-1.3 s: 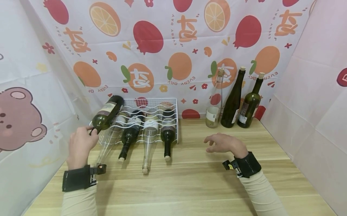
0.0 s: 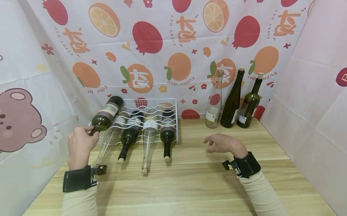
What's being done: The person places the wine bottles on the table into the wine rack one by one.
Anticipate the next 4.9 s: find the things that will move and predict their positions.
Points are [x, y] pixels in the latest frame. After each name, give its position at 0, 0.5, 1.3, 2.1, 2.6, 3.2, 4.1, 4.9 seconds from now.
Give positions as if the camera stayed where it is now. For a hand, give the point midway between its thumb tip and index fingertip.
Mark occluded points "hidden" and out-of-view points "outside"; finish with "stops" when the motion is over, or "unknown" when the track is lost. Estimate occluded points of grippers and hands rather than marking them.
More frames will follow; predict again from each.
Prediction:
left hand: [85, 130] [85, 130] [85, 130] [85, 130] [95, 123] [128, 132] [156, 150] [154, 150]
right hand: [196, 149] [196, 149] [196, 149] [196, 149] [197, 148] [199, 146] [207, 126] [204, 116]

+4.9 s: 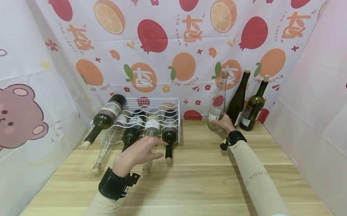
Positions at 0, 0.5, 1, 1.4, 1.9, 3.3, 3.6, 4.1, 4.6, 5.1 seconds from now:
clear glass wine bottle with white label: [218, 106] [217, 107] [210, 115] [202, 130] [196, 140] [187, 152] [188, 152] [187, 150] [184, 148] [179, 140]
left hand: [157, 151] [155, 151] [155, 151] [157, 152] [158, 152] [167, 152] [170, 154] [169, 151] [166, 149] [157, 142]
right hand: [207, 117] [206, 117] [204, 127] [205, 140] [204, 145] [193, 153] [193, 153] [191, 150] [193, 147] [202, 144]

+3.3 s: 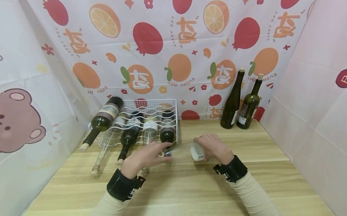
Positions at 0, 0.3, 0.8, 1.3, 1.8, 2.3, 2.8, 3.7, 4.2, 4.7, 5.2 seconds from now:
clear glass wine bottle with white label: [184, 151] [185, 151] [183, 149] [181, 147] [175, 139] [168, 128] [159, 119] [135, 112] [126, 114] [124, 115] [124, 116]
left hand: [164, 152] [168, 153] [166, 151] [164, 149] [155, 142] [145, 133] [137, 127] [117, 120] [109, 120] [108, 123] [109, 126]
right hand: [191, 152] [191, 152] [189, 149] [191, 147] [200, 143] [198, 149] stops

